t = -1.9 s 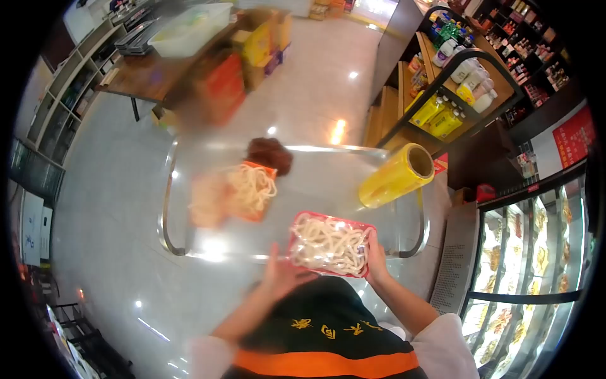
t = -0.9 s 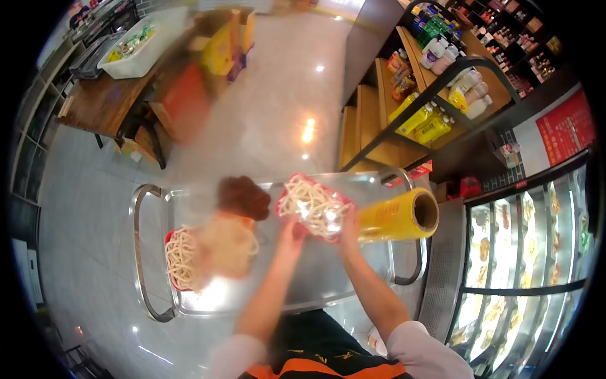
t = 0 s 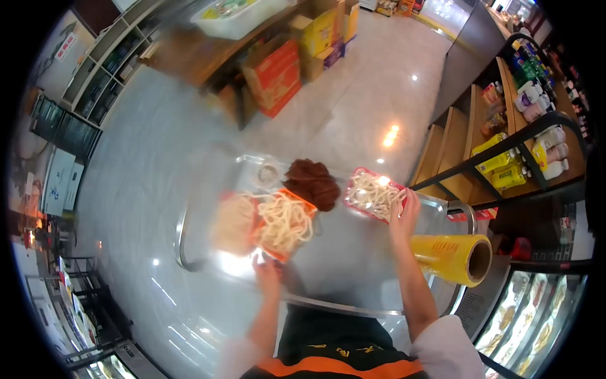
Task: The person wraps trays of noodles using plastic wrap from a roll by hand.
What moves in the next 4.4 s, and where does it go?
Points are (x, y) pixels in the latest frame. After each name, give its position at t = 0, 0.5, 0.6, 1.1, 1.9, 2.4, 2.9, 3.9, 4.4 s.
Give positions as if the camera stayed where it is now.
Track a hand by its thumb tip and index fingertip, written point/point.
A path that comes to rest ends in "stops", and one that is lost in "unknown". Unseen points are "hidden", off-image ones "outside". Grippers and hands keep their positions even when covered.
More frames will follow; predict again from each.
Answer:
orange tray of noodles: (283, 224) (304, 245) (313, 251) (352, 259) stops
yellow roll of plastic wrap: (451, 258) (443, 255) (441, 259) (349, 315) (347, 304) (341, 294) (342, 289) (341, 304) (347, 298)
left hand: (270, 259)/(260, 256) (280, 262)/(266, 246) (287, 264)/(276, 246) (327, 259)/(326, 238) (332, 316)/(335, 308) (320, 313)/(323, 308) (312, 305)/(314, 300) (291, 333)/(299, 331) outside
right hand: (398, 203)/(408, 195) (456, 261)/(464, 275) (453, 266)/(461, 282) (413, 307)/(404, 314) (387, 309)/(397, 302) (356, 318)/(354, 312) (370, 316)/(373, 308) (377, 351)/(379, 347) outside

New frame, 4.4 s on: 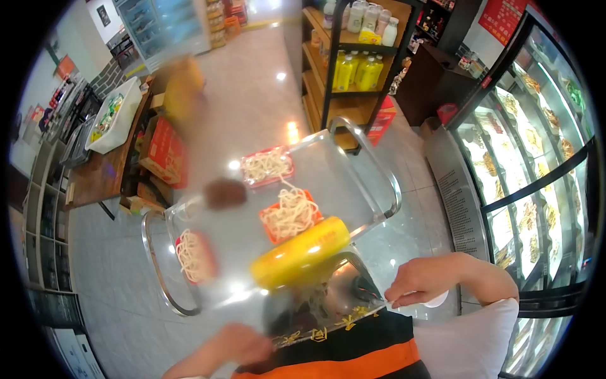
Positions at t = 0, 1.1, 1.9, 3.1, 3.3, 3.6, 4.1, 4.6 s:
wrapped red tray of noodles: (267, 167) (267, 167) (267, 167) (268, 175) (266, 177) (267, 164) (305, 140) (311, 152)
left hand: (268, 350)/(261, 349) (206, 131)/(208, 129) (269, 198)/(269, 190) (279, 197)/(272, 193) (278, 202)/(274, 200) (280, 205)/(277, 205) (279, 206)/(276, 206) (274, 207)/(272, 206)
right hand: (397, 306)/(401, 297) (276, 101)/(283, 101) (282, 182)/(283, 181) (284, 160)/(286, 158) (282, 162)/(282, 162) (284, 151)/(283, 147) (324, 130)/(324, 127) (305, 174)/(305, 170)

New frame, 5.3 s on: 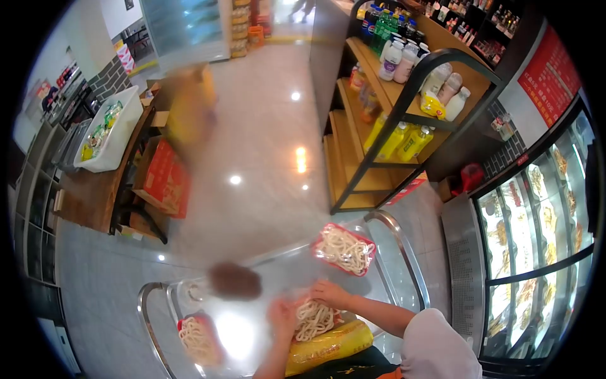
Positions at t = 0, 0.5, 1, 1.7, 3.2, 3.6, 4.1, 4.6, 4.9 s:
orange tray of noodles: (311, 317) (311, 317) (311, 317) (310, 325) (308, 321) (313, 319) (317, 316) (317, 315) (329, 332)
yellow roll of plastic wrap: (328, 348) (328, 348) (328, 348) (328, 348) (322, 348) (323, 351) (319, 349) (319, 349) (330, 363)
left hand: (291, 306)/(287, 305) (285, 311)/(281, 308) (288, 315)/(282, 311) (283, 317)/(281, 313) (287, 328)/(277, 320) (326, 338)/(326, 321) (322, 334)/(325, 316) (326, 334)/(327, 316) (336, 337)/(332, 322)
right hand: (316, 302)/(315, 299) (311, 298)/(313, 294) (315, 304)/(319, 297) (319, 309)/(322, 301) (351, 314)/(354, 317) (359, 337)/(362, 332) (359, 333)/(359, 331) (357, 344)/(356, 340) (366, 347)/(367, 346)

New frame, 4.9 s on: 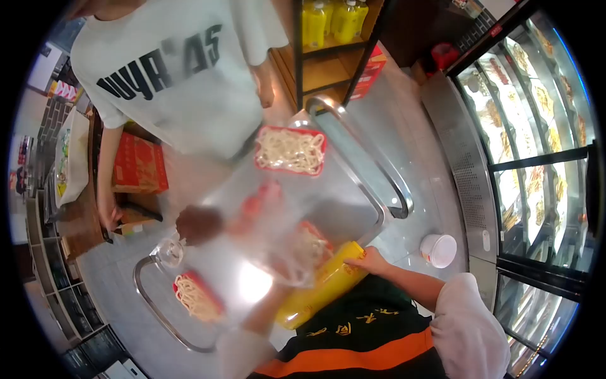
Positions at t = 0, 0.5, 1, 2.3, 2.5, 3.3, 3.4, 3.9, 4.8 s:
orange tray of noodles: (301, 251) (305, 265) (299, 258) (306, 262) (306, 258) (303, 262) (304, 263) (300, 264) (299, 266)
yellow roll of plastic wrap: (322, 285) (325, 289) (326, 292) (333, 271) (335, 271) (331, 270) (330, 272) (337, 265) (336, 265)
left hand: (303, 256)/(298, 239) (313, 277)/(307, 252) (300, 275)/(301, 254) (327, 279)/(333, 270) (330, 279)/(342, 271) (330, 276)/(341, 266) (330, 277)/(342, 267) (330, 277)/(335, 263) (327, 277)/(338, 269)
right hand: (346, 261)/(350, 259) (353, 264)/(359, 266) (341, 278)/(356, 274) (343, 263)/(357, 257) (344, 265)/(359, 258) (341, 257)/(350, 249) (340, 257)/(347, 247) (343, 257)/(359, 249) (344, 259)/(358, 254)

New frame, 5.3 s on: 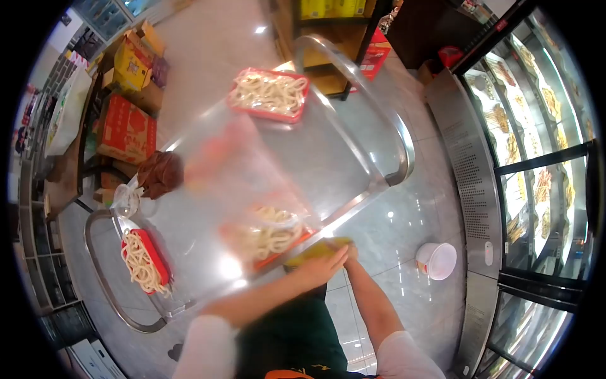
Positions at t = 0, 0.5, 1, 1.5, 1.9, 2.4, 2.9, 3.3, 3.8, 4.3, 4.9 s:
orange tray of noodles: (266, 235) (266, 235) (266, 235) (266, 235) (266, 235) (266, 235) (273, 228) (264, 234) (273, 210) (287, 230) (352, 331)
yellow roll of plastic wrap: (315, 254) (333, 266) (336, 295) (419, 306) (473, 258) (344, 140) (349, 133) stops
left hand: (331, 266)/(340, 255) (331, 251)/(332, 247) (325, 262)/(326, 258) (319, 264)/(320, 259) (311, 262)/(313, 256) (317, 264)/(319, 258) (331, 272)/(334, 265) (338, 288)/(343, 282) (262, 259)/(263, 253) (264, 206)/(260, 209) (319, 259)/(326, 260)
right hand: (327, 245)/(342, 245) (333, 257)/(344, 257) (351, 300)/(356, 297) (439, 313)/(443, 308) (532, 294)/(547, 263) (347, 151)/(357, 120) (298, 266)/(290, 258) (281, 256)/(266, 249) (279, 257)/(275, 238) (306, 252)/(316, 238) (363, 269)/(353, 255)

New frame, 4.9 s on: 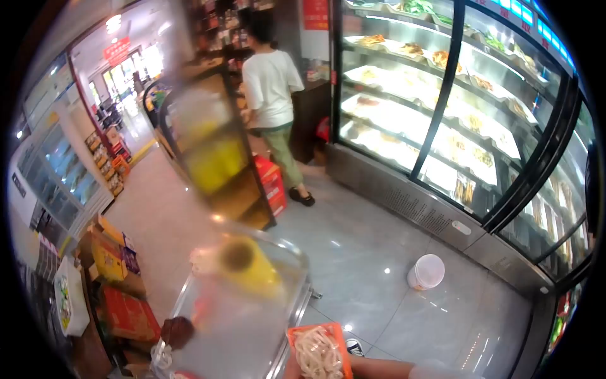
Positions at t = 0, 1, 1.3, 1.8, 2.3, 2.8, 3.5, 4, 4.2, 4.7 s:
orange tray of noodles: (319, 352) outside outside outside outside outside (304, 354) (380, 237) (359, 197) (311, 123)
clear plastic bag of fruit: (213, 311) (213, 311) (213, 311) (213, 311) (213, 311) (213, 311) (219, 317) (373, 159) (354, 141) (310, 90)
left hand: (284, 330)/(296, 330) (304, 374)/(302, 375) (317, 378)/(312, 378) outside outside/(313, 377) outside (291, 355)/(295, 349) (351, 245)/(350, 248) (347, 211)/(347, 214) (307, 140)/(310, 144)
right hand: (304, 320)/(298, 317) (301, 345)/(317, 352) (317, 337)/(324, 345) (313, 349)/(314, 344) (317, 376)/(318, 375) (293, 359)/(284, 355) (203, 308)/(197, 306) (344, 128)/(340, 130) (345, 122)/(341, 122) (314, 74)/(313, 76)

